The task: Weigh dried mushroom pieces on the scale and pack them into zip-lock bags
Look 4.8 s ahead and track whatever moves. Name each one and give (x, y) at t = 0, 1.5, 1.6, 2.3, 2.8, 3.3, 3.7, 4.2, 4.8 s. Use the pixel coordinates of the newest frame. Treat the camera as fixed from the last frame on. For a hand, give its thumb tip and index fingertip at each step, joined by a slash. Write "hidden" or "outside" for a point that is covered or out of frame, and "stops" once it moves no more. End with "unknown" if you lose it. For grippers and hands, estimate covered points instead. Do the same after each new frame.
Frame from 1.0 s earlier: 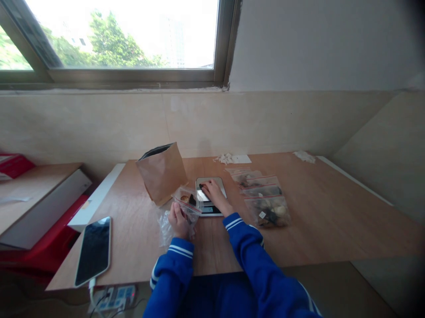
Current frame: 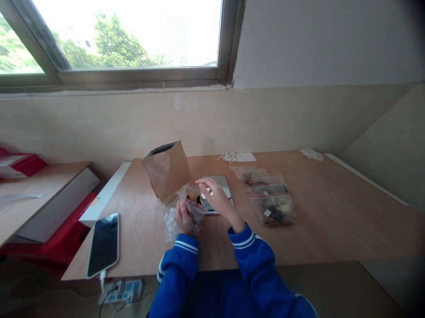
clear zip-lock bag of dried mushrooms: (193, 203) (221, 213) (220, 214) (218, 219) stops
left hand: (181, 203)/(186, 213) (203, 208)/(205, 211) (203, 207)/(203, 209) (203, 207)/(204, 209) (200, 207)/(202, 209) stops
right hand: (201, 185)/(195, 184) (245, 201)/(235, 208) (242, 201)/(234, 206) (236, 206)/(232, 209) (239, 207)/(238, 207) stops

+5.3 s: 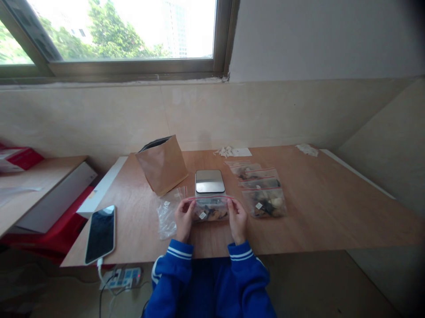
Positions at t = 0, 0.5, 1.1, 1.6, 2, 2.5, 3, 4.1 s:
left hand: (195, 202)/(194, 201) (194, 202)/(194, 201) (198, 204)/(198, 203) (198, 204)/(198, 203) (201, 205)/(201, 205) (200, 206)/(199, 206) (203, 207)/(202, 207) (206, 209)/(206, 209)
right hand: (230, 200)/(226, 199) (230, 201)/(226, 201) (223, 203)/(222, 203) (223, 204)/(222, 203) (220, 205)/(220, 204) (220, 206)/(219, 205) (217, 208)/(216, 210) (216, 208)/(214, 208)

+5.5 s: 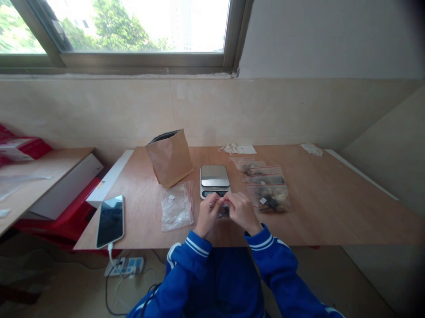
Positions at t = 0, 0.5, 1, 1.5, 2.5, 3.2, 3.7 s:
clear zip-lock bag of dried mushrooms: (223, 209) (225, 211) (216, 206) (208, 205) (263, 192) (271, 205) (272, 197)
brown paper pouch with red label: (170, 158) (170, 158) (170, 158) (170, 158) (170, 158) (173, 158) (180, 167)
left hand: (222, 198)/(220, 207) (218, 197)/(218, 206) (204, 193)/(206, 203) (191, 188)/(198, 195) (177, 170)/(182, 167) (159, 144)/(161, 147) (171, 163)/(168, 157)
right hand: (230, 198)/(225, 204) (222, 200)/(223, 206) (222, 198)/(220, 205) (219, 198)/(218, 204) (278, 194)/(273, 197) (280, 200)/(289, 190) (253, 188)/(259, 179)

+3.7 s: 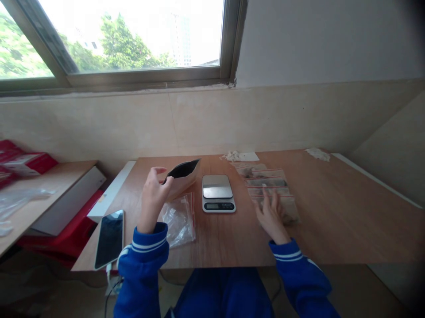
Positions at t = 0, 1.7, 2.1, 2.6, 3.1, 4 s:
brown paper pouch with red label: (179, 179) (189, 194) (190, 188) (184, 185) (182, 184) (180, 185)
handful of dried mushroom pieces: hidden hidden hidden (225, 191) (216, 184) (206, 179)
left hand: (170, 177)/(166, 171) (182, 206)/(183, 202) (185, 197)/(186, 194) (174, 189)/(173, 188) (168, 194)/(167, 193) (165, 197)/(161, 196)

